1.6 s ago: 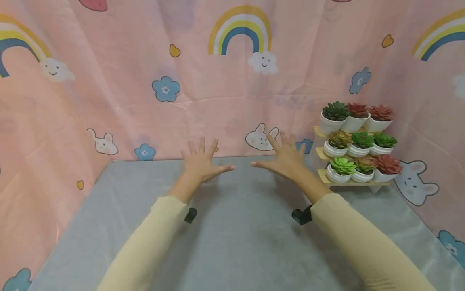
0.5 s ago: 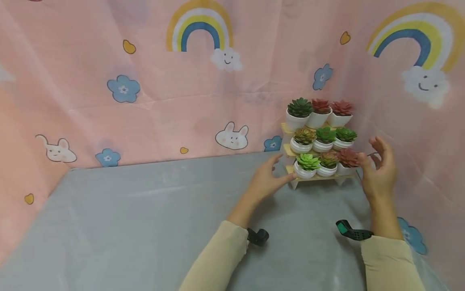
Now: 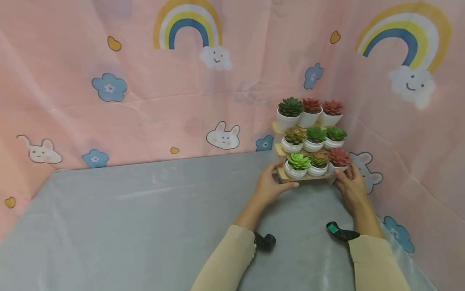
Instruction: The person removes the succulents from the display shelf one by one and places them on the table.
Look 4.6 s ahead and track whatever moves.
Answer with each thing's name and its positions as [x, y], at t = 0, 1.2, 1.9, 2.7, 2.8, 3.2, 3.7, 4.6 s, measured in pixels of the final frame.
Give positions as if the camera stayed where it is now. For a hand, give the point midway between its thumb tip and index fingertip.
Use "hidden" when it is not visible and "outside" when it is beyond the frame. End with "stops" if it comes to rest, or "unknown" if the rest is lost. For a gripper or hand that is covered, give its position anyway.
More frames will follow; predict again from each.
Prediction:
wooden tiered display shelf: [310, 156] [304, 156] [303, 158] [298, 157] [297, 157] [294, 157] [295, 158] [299, 157]
lime green succulent in round white pot: [297, 166] [290, 168] [289, 169] [287, 168] [287, 168] [286, 168] [286, 169] [292, 168]
brownish green succulent in round white pot: [318, 164] [311, 167] [311, 167] [314, 167] [314, 167] [317, 167] [319, 167] [331, 165]
pink succulent in square white pot: [339, 161] [333, 165] [334, 165] [336, 165] [336, 165] [338, 165] [339, 163] [352, 162]
yellow-orange succulent in round white pot: [294, 140] [287, 142] [284, 143] [279, 143] [278, 143] [276, 143] [276, 144] [281, 143]
green succulent in round white pot: [315, 138] [308, 141] [307, 142] [303, 142] stops
left hand: [296, 171] [289, 175] [288, 175] [285, 174] [284, 174] [285, 175] [285, 175] [288, 163]
right hand: [345, 161] [324, 170] stops

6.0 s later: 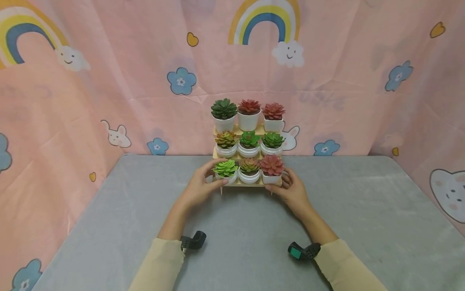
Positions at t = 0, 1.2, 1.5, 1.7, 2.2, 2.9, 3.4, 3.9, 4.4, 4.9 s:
lime green succulent in round white pot: [226, 171] [201, 162] [195, 162] [196, 159] [203, 150] [206, 153] stops
left hand: [235, 169] [209, 160] [203, 159] [203, 156] [210, 148] [213, 151] [205, 141] [222, 144] [235, 154] [247, 166]

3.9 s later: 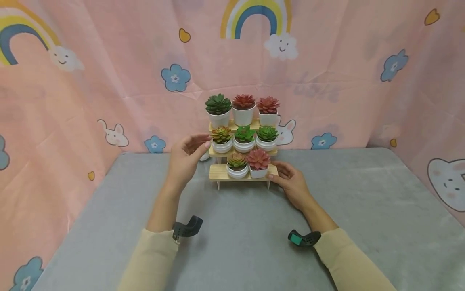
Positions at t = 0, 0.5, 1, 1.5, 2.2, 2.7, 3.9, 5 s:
brownish green succulent in round white pot: [237, 166] [237, 166] [237, 166] [236, 166] [230, 163] [204, 152] [179, 138] [183, 152]
left hand: [217, 140] [230, 150] [242, 161] [247, 166] [242, 165] [218, 152] [191, 138] [194, 151]

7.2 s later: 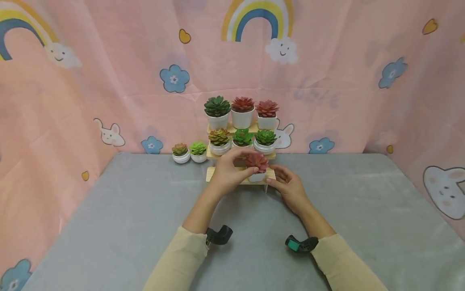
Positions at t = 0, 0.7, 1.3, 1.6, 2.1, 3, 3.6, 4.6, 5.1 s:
pink succulent in square white pot: [256, 167] [258, 167] [258, 166] [258, 167] [242, 170] [172, 148] [161, 144] [161, 155] [160, 155]
left hand: [264, 160] [268, 169] [265, 170] [265, 172] [249, 173] [181, 151] [172, 146] [169, 156] [168, 148]

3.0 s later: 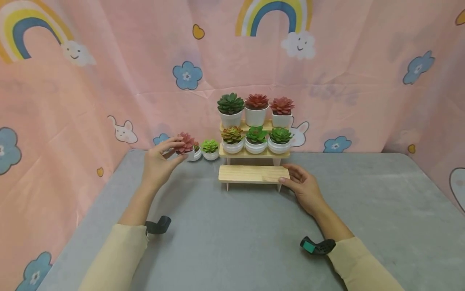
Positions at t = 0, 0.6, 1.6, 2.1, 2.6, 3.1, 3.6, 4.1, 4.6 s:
pink succulent in square white pot: [185, 146] [174, 142] [173, 153] stops
left hand: [194, 149] [183, 144] [181, 153] [180, 146] [210, 136] [235, 127] [244, 136] [244, 138] [245, 139]

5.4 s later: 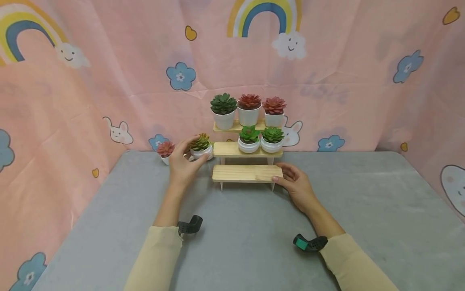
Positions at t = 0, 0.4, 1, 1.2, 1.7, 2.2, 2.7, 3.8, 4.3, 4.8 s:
yellow-orange succulent in round white pot: [201, 147] [201, 152] [203, 160] [205, 163] [204, 165] [203, 165] [203, 165] [203, 165] [203, 165] hidden
green succulent in round white pot: [248, 139] [248, 139] [248, 139] [248, 139] [248, 139] [248, 139] [248, 139] [249, 140] [244, 142] [217, 143]
left hand: [211, 145] [212, 151] [214, 159] [215, 162] [215, 163] [214, 152] [246, 136] [261, 138] [255, 141] [228, 141]

